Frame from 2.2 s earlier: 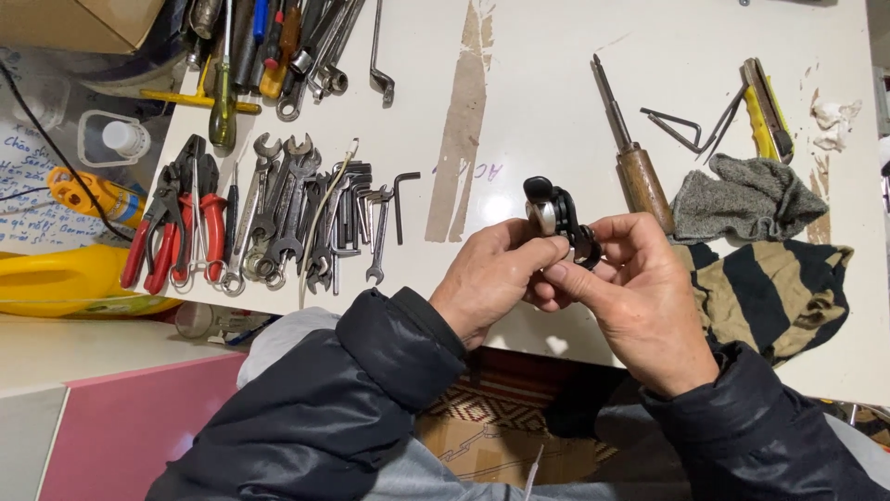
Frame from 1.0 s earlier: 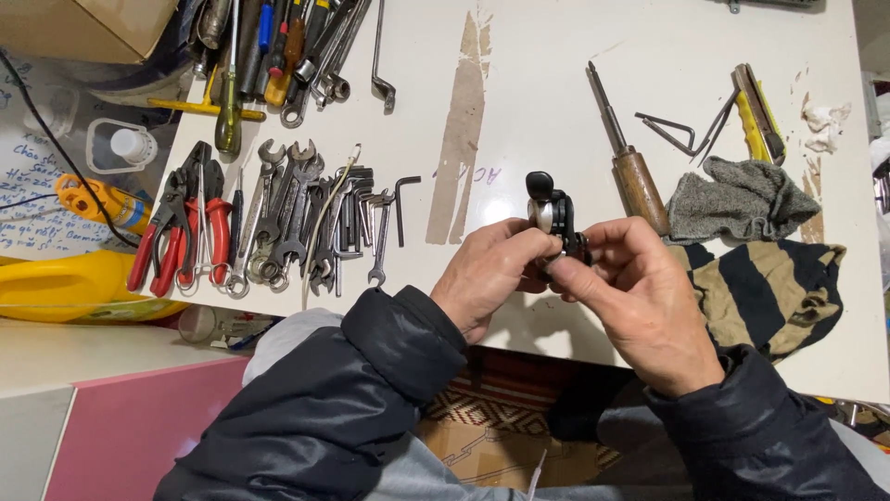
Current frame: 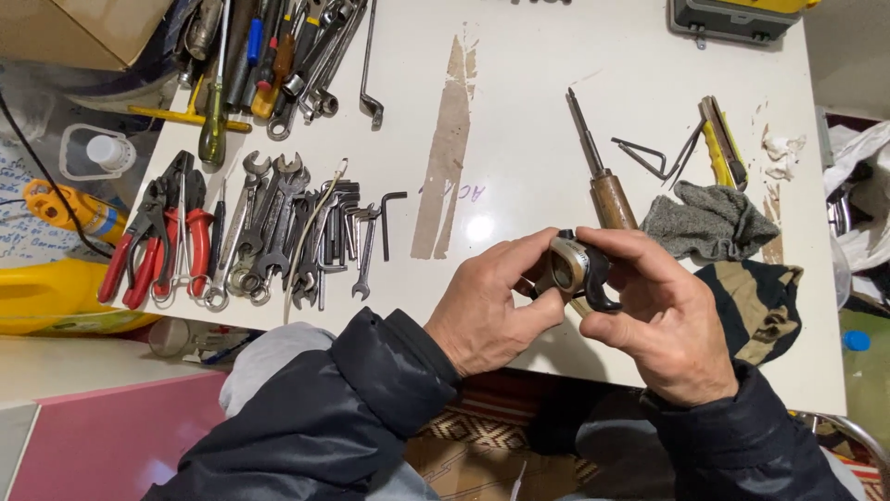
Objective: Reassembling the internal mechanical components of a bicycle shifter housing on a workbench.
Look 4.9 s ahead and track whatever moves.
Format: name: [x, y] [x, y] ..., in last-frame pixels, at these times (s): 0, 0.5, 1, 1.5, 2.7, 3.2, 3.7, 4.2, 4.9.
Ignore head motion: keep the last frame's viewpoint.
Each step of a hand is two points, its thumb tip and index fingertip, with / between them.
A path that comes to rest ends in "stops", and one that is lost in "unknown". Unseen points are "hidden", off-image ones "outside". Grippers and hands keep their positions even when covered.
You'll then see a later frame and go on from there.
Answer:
black and silver bicycle shifter: [573, 267] [571, 268] [572, 273] [550, 272] [541, 270] [551, 274] [549, 274] [543, 276] [542, 282]
left hand: [553, 292]/[573, 247] [562, 292]/[576, 252] [562, 266]/[580, 242] [541, 245]/[575, 255] [536, 243]/[553, 274] [550, 240]/[573, 261] [543, 241]/[565, 258] [537, 243]/[545, 277] [538, 245]/[566, 281]
right hand: [584, 321]/[583, 233] [613, 277]/[577, 233] [646, 222]/[578, 224] [600, 251]/[588, 231] [575, 259]/[580, 240] [600, 244]/[576, 240] [627, 241]/[573, 241] [604, 253]/[554, 249] [594, 259]/[562, 265]

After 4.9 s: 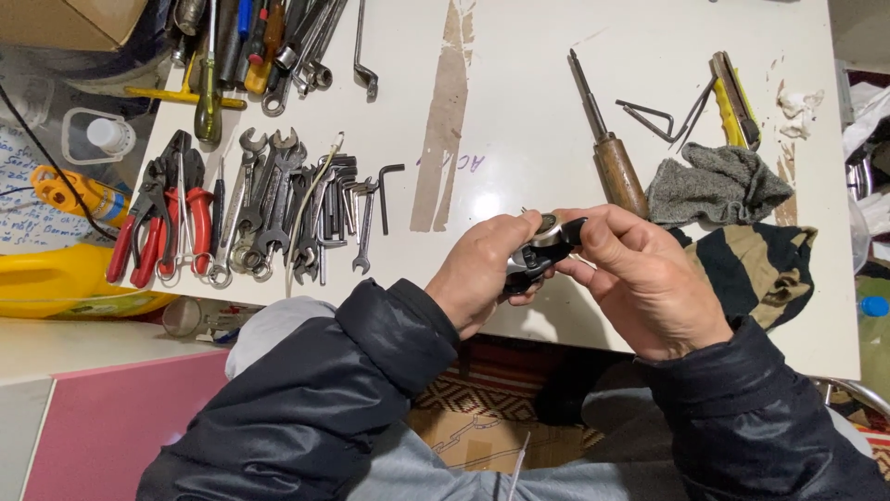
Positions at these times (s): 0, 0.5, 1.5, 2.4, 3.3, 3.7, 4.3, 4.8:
black and silver bicycle shifter: [540, 248] [549, 243] [555, 208] [558, 218] [541, 252] [542, 260] stops
left hand: [536, 210]/[566, 247] [546, 204]/[559, 258] [562, 231]/[555, 178] [563, 230]/[547, 161] [566, 215]/[541, 306] [548, 200]/[544, 282] [550, 204]/[544, 282] [552, 205]/[560, 275]
right hand: [592, 221]/[561, 230] [611, 218]/[564, 213] [651, 184]/[557, 182] [618, 222]/[575, 199] [540, 284]/[549, 204] [563, 234]/[544, 198] [572, 219]/[543, 200] [578, 213]/[549, 192]

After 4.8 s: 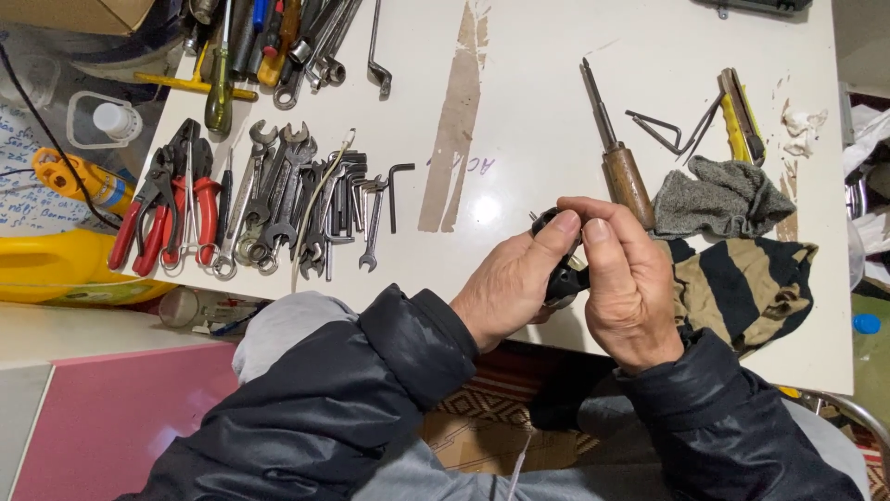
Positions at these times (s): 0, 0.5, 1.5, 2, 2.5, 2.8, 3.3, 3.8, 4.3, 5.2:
black and silver bicycle shifter: [563, 263] [563, 259] [548, 253] [541, 251] [555, 258] [563, 263] [575, 241] [574, 240] [576, 217] [575, 249]
left hand: [571, 209]/[574, 279] [560, 203]/[579, 282] [565, 185]/[569, 262] [548, 192]/[541, 235] [543, 190]/[596, 231] [558, 200]/[583, 183] [560, 198]/[593, 219] [553, 186]/[582, 218] [548, 205]/[548, 202] [574, 215]/[599, 238]
right hand: [596, 218]/[566, 196] [598, 222]/[560, 198] [594, 218]/[566, 198] [549, 266]/[564, 255] [604, 249]/[589, 191] [554, 312]/[579, 195] [527, 284]/[603, 175] [561, 275]/[585, 194] [592, 272]/[607, 183] [603, 281]/[606, 202]

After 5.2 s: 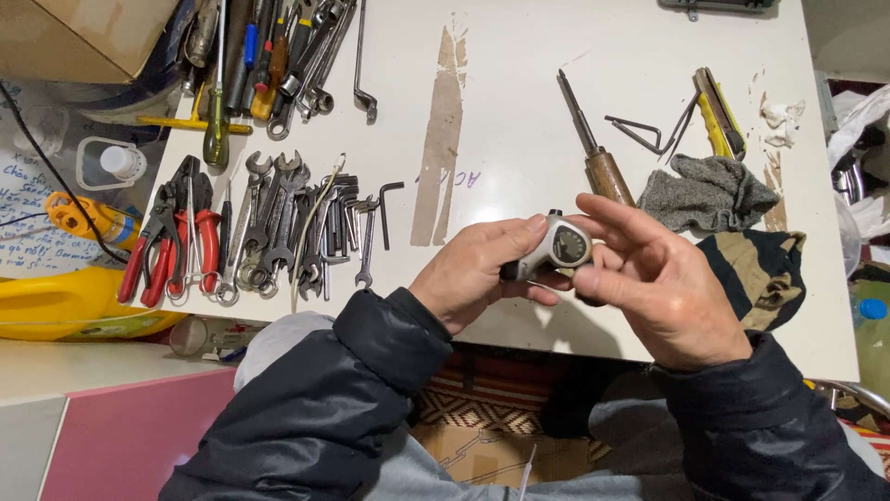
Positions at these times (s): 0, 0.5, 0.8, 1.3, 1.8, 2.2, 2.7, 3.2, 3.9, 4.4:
black and silver bicycle shifter: [553, 252] [579, 271] [577, 265] [575, 262] [564, 280] [567, 277] [561, 266] [557, 259] [543, 243] [546, 246]
left hand: [547, 219]/[577, 239] [570, 243]/[584, 263] [561, 244]/[568, 262] [558, 247]/[567, 253] [570, 245]/[588, 284] [556, 237]/[594, 247] [547, 223]/[578, 267] [540, 213]/[566, 269] [517, 199]/[543, 253] [528, 197]/[560, 257]
right hand: [581, 281]/[581, 204] [667, 198]/[563, 204] [640, 205]/[548, 216] [637, 208]/[549, 217] [624, 213]/[540, 225] [604, 216]/[529, 238] [617, 202]/[532, 224] [569, 284]/[565, 231] [565, 274]/[576, 272] [595, 258]/[599, 267]

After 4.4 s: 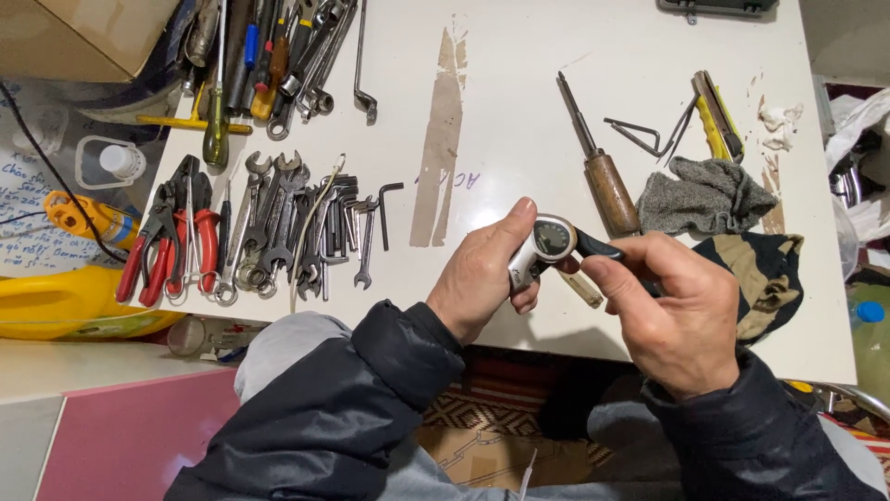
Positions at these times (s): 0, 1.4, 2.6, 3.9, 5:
left hand: [529, 198]/[561, 257] [525, 199]/[567, 224] [530, 221]/[555, 207] [593, 264]/[585, 217] [519, 212]/[582, 253]
right hand: [595, 258]/[599, 268] [533, 286]/[572, 215] [515, 287]/[574, 232] [550, 286]/[576, 234] [605, 245]/[590, 223]

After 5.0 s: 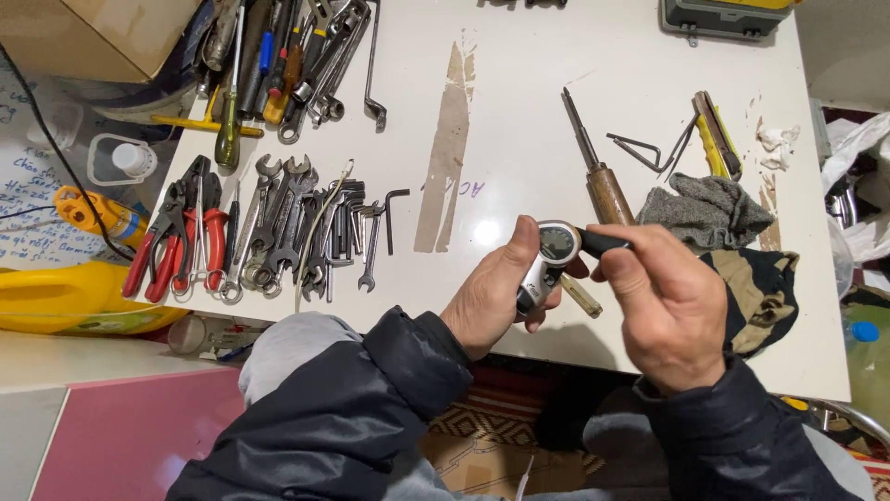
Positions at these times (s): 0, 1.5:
black and silver bicycle shifter: [551, 256] [545, 234]
left hand: [526, 218]/[584, 260] [530, 199]/[563, 249]
right hand: [608, 252]/[593, 231] [587, 241]/[569, 232]

